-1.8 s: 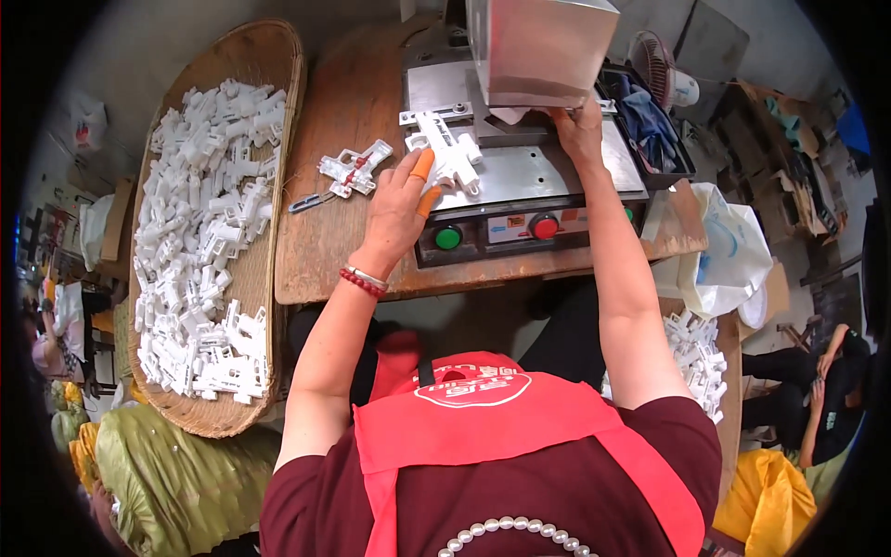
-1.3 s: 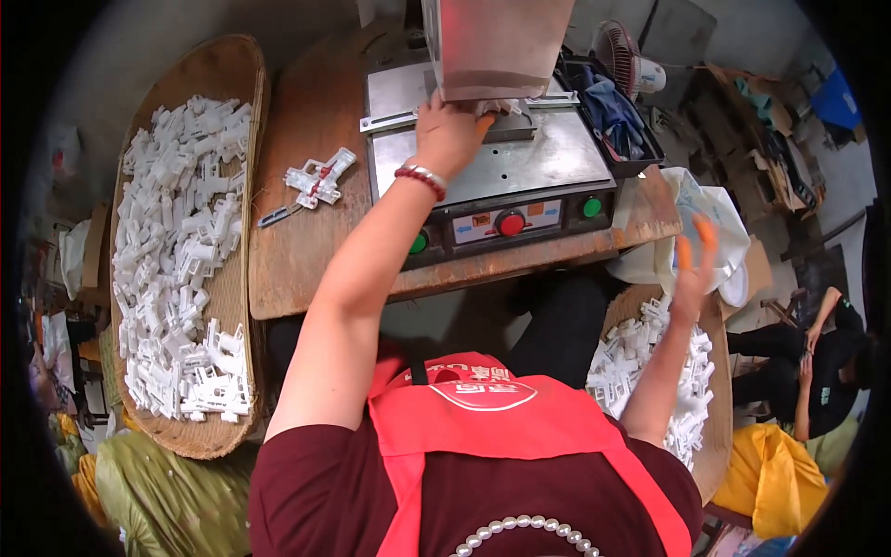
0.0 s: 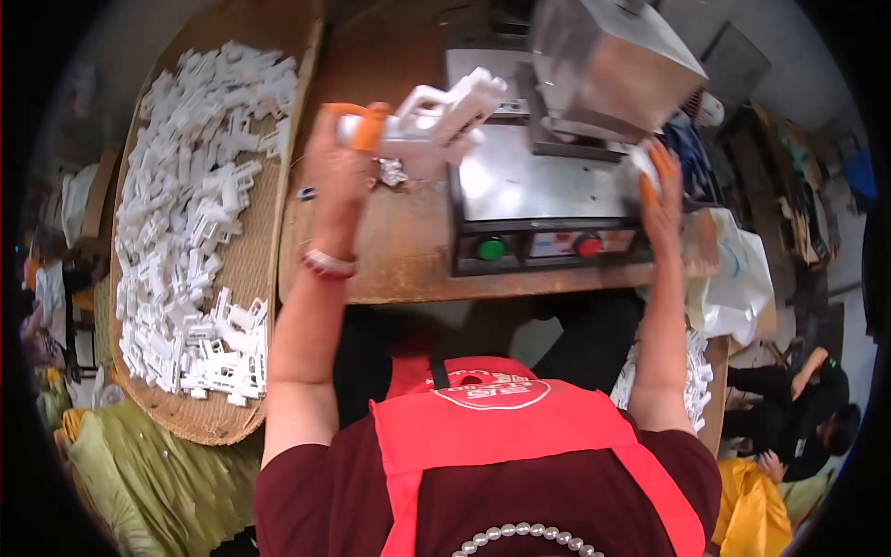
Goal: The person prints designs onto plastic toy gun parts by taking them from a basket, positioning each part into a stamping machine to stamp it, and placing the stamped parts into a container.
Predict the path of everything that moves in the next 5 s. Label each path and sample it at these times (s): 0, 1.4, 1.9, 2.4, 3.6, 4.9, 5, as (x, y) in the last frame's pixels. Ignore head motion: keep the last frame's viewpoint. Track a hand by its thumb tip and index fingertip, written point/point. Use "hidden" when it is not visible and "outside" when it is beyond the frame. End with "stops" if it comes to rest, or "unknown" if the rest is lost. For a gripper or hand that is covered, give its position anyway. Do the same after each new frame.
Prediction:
white plastic toy gun: (434, 123) hidden hidden (566, 123) hidden hidden hidden
white plastic toy gun: hidden (229, 212) (254, 185) (504, 143) hidden (597, 134) (614, 137)
white plastic toy gun: hidden hidden hidden hidden (263, 332) (514, 181) (510, 172)
left hand: (376, 114)/(370, 116) (470, 209)/(468, 165) (265, 194)/(268, 201) (479, 193)/(488, 159) (262, 295)/(257, 278) (508, 213)/(503, 168) (501, 215)/(496, 172)
right hand: (643, 175)/(652, 148) (666, 244)/(676, 224) (682, 249)/(697, 231) (602, 119)/(610, 111) (676, 228)/(684, 214) (622, 128)/(624, 117) (633, 132)/(637, 123)

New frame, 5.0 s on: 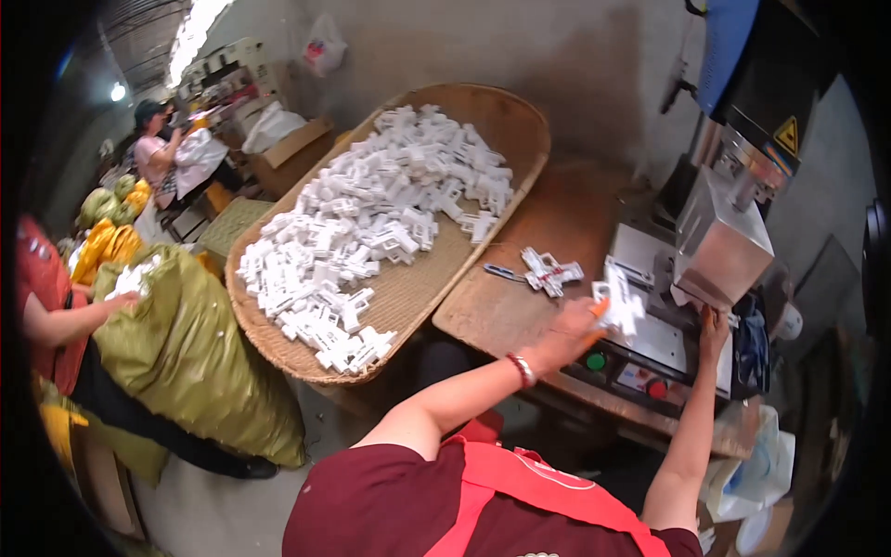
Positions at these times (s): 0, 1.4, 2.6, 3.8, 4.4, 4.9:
white plastic toy gun: (618, 298) (659, 273) (661, 281) hidden hidden hidden
white plastic toy gun: hidden hidden (563, 225) (651, 265) (669, 278) (674, 278)
left hand: (601, 331)/(609, 299) (606, 364)/(626, 327) (529, 254)/(536, 226) (646, 290)/(654, 272) (644, 292)/(652, 276) (391, 338)/(389, 321)
right hand: (708, 305)/(713, 299) (722, 396)/(738, 386) (693, 296)/(694, 289) (637, 416)/(653, 395) (611, 421)/(612, 406) (521, 431)/(525, 418)

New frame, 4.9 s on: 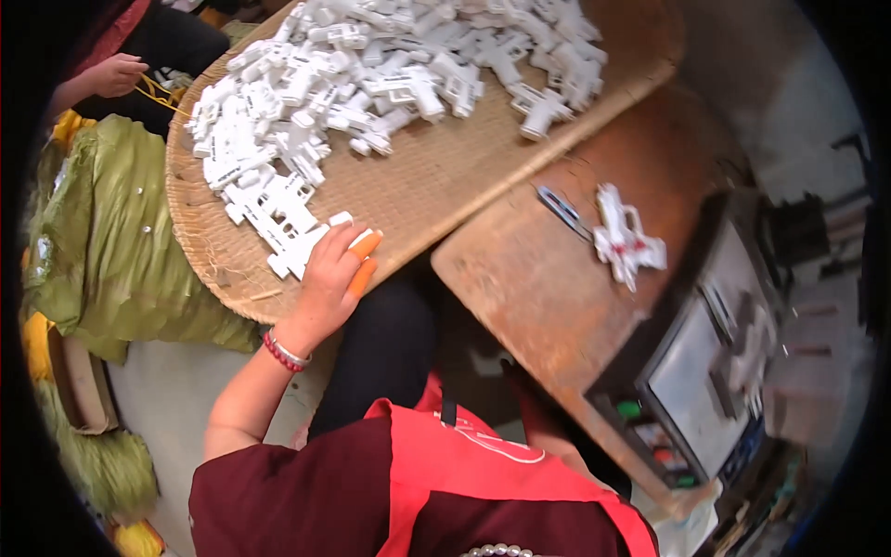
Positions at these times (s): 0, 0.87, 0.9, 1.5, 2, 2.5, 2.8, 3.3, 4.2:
white plastic toy gun: hidden hidden hidden hidden hidden (514, 398) (634, 532) hidden hidden
left hand: (371, 263)/(373, 237) (339, 265)/(345, 251) (339, 265)/(345, 251) (334, 262)/(341, 251) (336, 263)/(342, 249) (353, 238)/(354, 234) (375, 199)/(353, 177) (479, 246)/(477, 198) (571, 320)/(600, 300)
right hand: (495, 358)/(503, 344) (454, 372)/(460, 361) (455, 372)/(461, 361) (458, 378)/(462, 369) (476, 378)/(480, 370) (517, 411)/(535, 397) (616, 533)/(636, 530) (642, 526)/(657, 523) (692, 439)/(709, 436)

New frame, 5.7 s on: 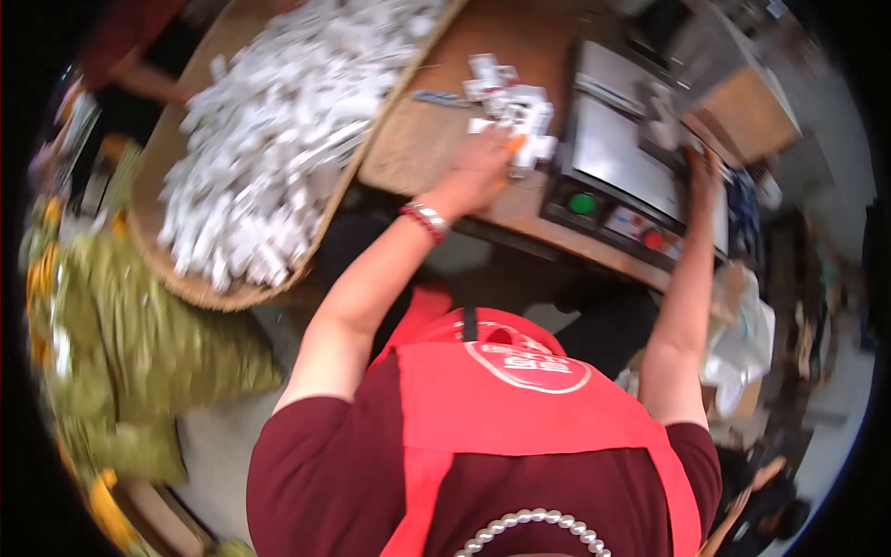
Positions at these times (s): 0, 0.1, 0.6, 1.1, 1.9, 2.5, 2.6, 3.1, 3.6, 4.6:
white plastic toy gun: (671, 128) (672, 133) (763, 336) hidden hidden hidden hidden hidden hidden hidden
white plastic toy gun: (521, 128) (525, 126) (558, 120) (674, 137) (663, 141) (655, 143) (660, 141) (766, 356) hidden hidden
white plastic toy gun: hidden hidden hidden hidden (371, 68) (602, 125) (614, 126) (624, 142) (687, 156) (682, 144)
left hand: (502, 170)/(525, 140) (493, 162)/(521, 130) (532, 148)/(551, 111) (666, 153)/(668, 129) (374, 89)/(373, 69) (607, 110)/(616, 102) (622, 117)/(632, 101) (602, 168)/(619, 144) (661, 151)/(677, 140) (586, 201)/(614, 166)
right hand: (691, 149)/(697, 142) (690, 153)/(697, 145) (761, 357)/(778, 350) (711, 290)/(725, 281) (705, 279)/(716, 272) (700, 176)/(704, 164) (693, 160)/(695, 155) (763, 376)/(781, 368) (708, 262)/(715, 257) (698, 268)/(715, 261)

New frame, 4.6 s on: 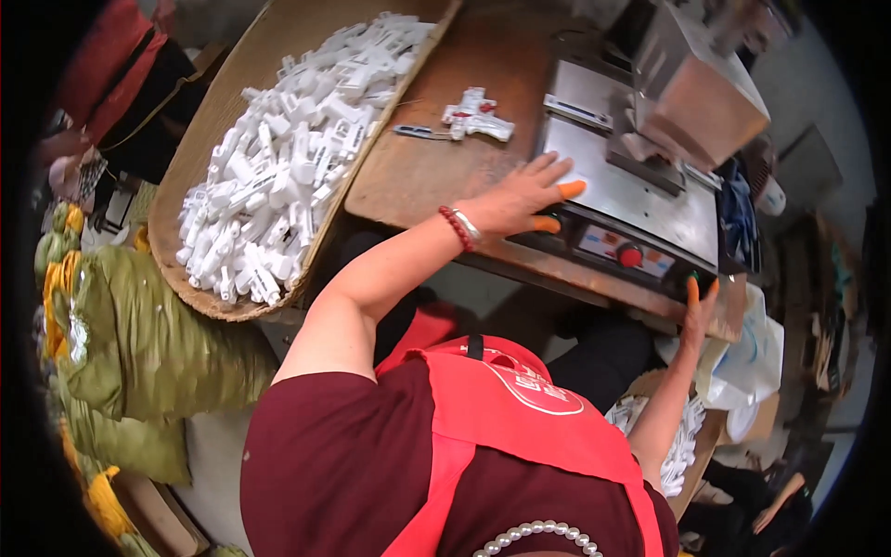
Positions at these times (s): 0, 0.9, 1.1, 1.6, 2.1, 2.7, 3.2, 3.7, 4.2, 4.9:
white plastic toy gun: (646, 148) (665, 158) (670, 161) hidden hidden hidden hidden hidden hidden hidden
white plastic toy gun: hidden (591, 161) (599, 135) (648, 147) hidden hidden (640, 147) hidden hidden hidden
white plastic toy gun: hidden hidden hidden hidden hidden (581, 162) (602, 137) (656, 148) hidden hidden
left hand: (552, 219)/(576, 180) (551, 182)/(570, 152) (569, 161)/(586, 130) (626, 174)/(632, 141) (404, 86)/(400, 72) (544, 188)/(561, 154) (580, 166)/(591, 137) (634, 161)/(639, 134) (428, 115)/(438, 91) (585, 113)/(549, 88)
right hand: (691, 278)/(710, 270) (676, 181)/(680, 169) (691, 171)/(700, 167) (715, 316)/(740, 303) (695, 294)/(712, 284) (689, 199)/(698, 179) (675, 158)/(685, 152) (719, 320)/(742, 304) (704, 291)/(724, 276) (696, 205)/(699, 183)

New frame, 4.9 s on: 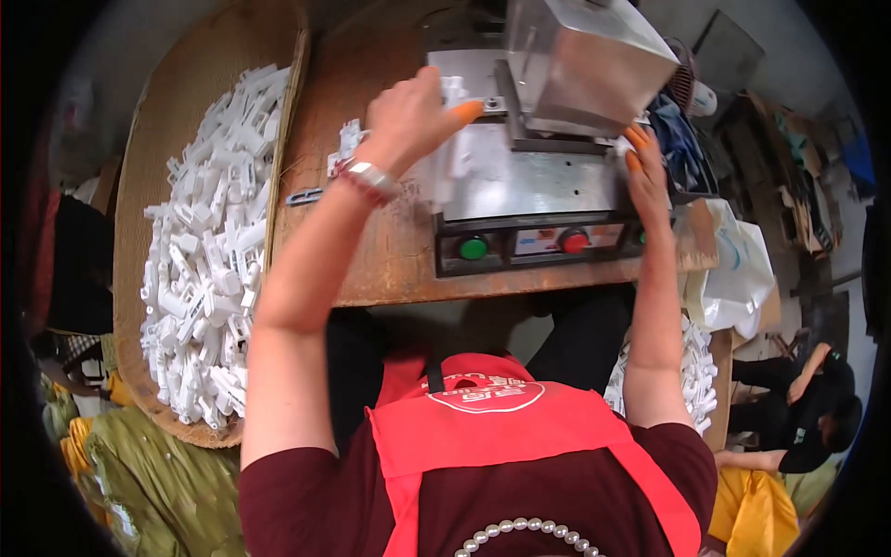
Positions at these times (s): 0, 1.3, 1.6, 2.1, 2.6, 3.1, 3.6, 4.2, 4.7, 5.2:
white plastic toy gun: (445, 139) (554, 127) (587, 140) (650, 171) (715, 212) hidden hidden hidden hidden hidden
white plastic toy gun: hidden hidden (266, 117) (443, 143) (526, 115) (558, 117) (550, 121) (541, 124) (750, 266) hidden
white plastic toy gun: hidden hidden hidden hidden hidden hidden (215, 160) (466, 150) (536, 117) (559, 119)
left hand: (471, 110)/(421, 96) (452, 207)/(454, 158) (276, 143)/(280, 117) (420, 190)/(431, 162) (519, 149)/(523, 126) (491, 246)/(507, 185) (224, 177)/(232, 158) (408, 141)/(415, 159) (517, 133)/(517, 112) (489, 244)/(502, 184)
right hand: (629, 153)/(625, 129) (655, 237)/(679, 209) (675, 236)/(688, 216) (624, 143)/(617, 124) (723, 223)/(734, 207) (646, 232)/(671, 201) (680, 233)/(692, 212) (586, 127)/(584, 110) (754, 279)/(767, 269) (653, 239)/(671, 214)

